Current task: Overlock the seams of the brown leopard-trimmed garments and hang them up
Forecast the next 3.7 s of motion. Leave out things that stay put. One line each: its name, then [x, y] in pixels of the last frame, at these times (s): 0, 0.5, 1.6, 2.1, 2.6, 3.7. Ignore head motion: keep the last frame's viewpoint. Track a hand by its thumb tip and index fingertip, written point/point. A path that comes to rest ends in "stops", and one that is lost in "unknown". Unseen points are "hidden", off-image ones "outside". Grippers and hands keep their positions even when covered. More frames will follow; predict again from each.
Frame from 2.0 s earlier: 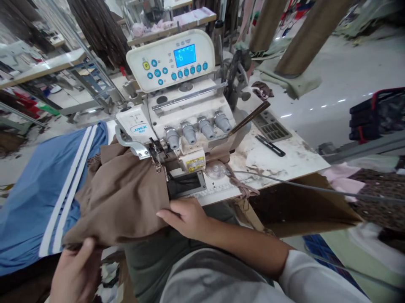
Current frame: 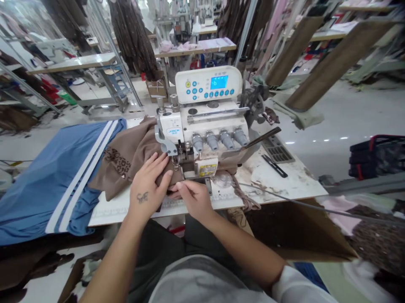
brown leopard-trimmed garment: [132, 158] [117, 160] [185, 233] [124, 247] [135, 207] [151, 215]
left hand: [171, 172]/[170, 158] [147, 147]/[148, 139] [147, 214]/[152, 206] [140, 213]/[151, 204] [159, 189]/[164, 171] [164, 172]/[167, 173]

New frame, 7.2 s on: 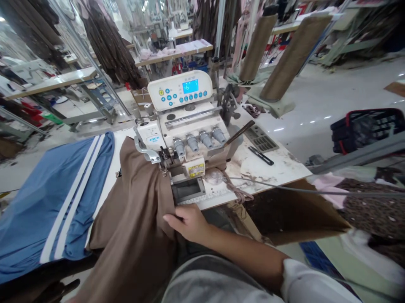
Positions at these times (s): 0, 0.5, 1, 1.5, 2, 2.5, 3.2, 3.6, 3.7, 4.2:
brown leopard-trimmed garment: [136, 227] [98, 216] [97, 215] [97, 213] [95, 215] [95, 217] [103, 208] [102, 206] [102, 199] [80, 205]
right hand: [164, 216]/[184, 223] [163, 193]/[175, 202] [169, 210]/[169, 210] [168, 199]/[182, 210] [179, 199]/[180, 193] [168, 200]/[171, 206] [167, 208]/[181, 218] [168, 204]/[177, 217] [168, 195]/[169, 206] [167, 199]/[166, 207]

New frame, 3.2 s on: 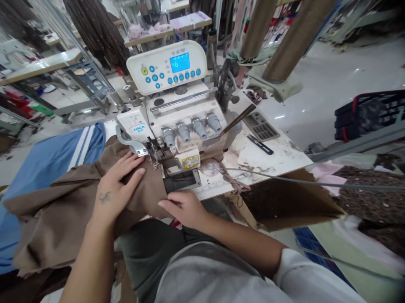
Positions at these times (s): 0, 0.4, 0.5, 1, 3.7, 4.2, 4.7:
brown leopard-trimmed garment: [89, 206] [84, 205] [84, 197] [67, 203] hidden hidden hidden
left hand: [143, 168]/[143, 157] [145, 182]/[147, 169] [153, 183]/[152, 168] [132, 150]/[136, 142] outside unknown
right hand: [159, 203]/[175, 212] [160, 199]/[170, 211] [160, 190]/[162, 201] [160, 193]/[160, 201] [166, 200]/[183, 202] [170, 193]/[184, 200] [173, 193]/[184, 199]

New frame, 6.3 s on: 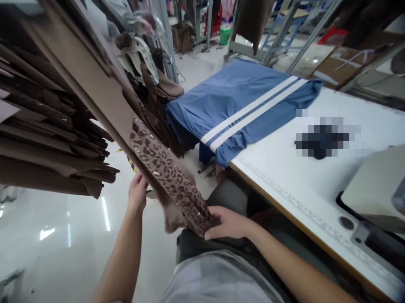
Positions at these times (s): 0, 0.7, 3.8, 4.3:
brown leopard-trimmed garment: [142, 143] [167, 113] [145, 112] [145, 98]
left hand: [146, 168]/[146, 167] [145, 140]/[141, 141] [168, 141]/[165, 143] [171, 145]/[169, 145]
right hand: [197, 232]/[191, 222] [204, 191]/[205, 190] [276, 236]/[267, 236] [263, 228]/[256, 232]

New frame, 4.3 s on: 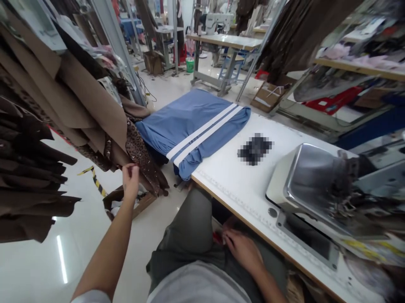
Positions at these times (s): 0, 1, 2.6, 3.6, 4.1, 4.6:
brown leopard-trimmed garment: [111, 122] [129, 144] hidden [229, 152] [218, 215] [302, 212]
left hand: [140, 164]/[138, 165] [102, 154]/[104, 155] unknown
right hand: [225, 233]/[222, 239] [189, 206]/[187, 202] unknown

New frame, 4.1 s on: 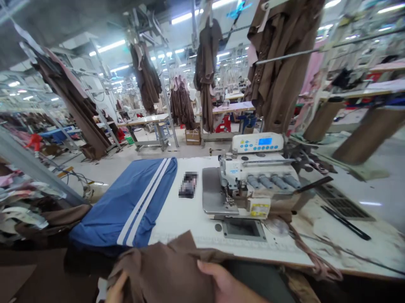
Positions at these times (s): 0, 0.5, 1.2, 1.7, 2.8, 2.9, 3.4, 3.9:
brown leopard-trimmed garment: [168, 274] [209, 223] [200, 222] [199, 232] [199, 229] [206, 230] [202, 224] [205, 221]
right hand: [202, 260]/[189, 268] [233, 227]/[229, 206] [240, 254]/[218, 240] [241, 257]/[221, 244] [233, 244]/[228, 249] [235, 254]/[225, 245] [233, 270]/[245, 290] [237, 276]/[251, 296]

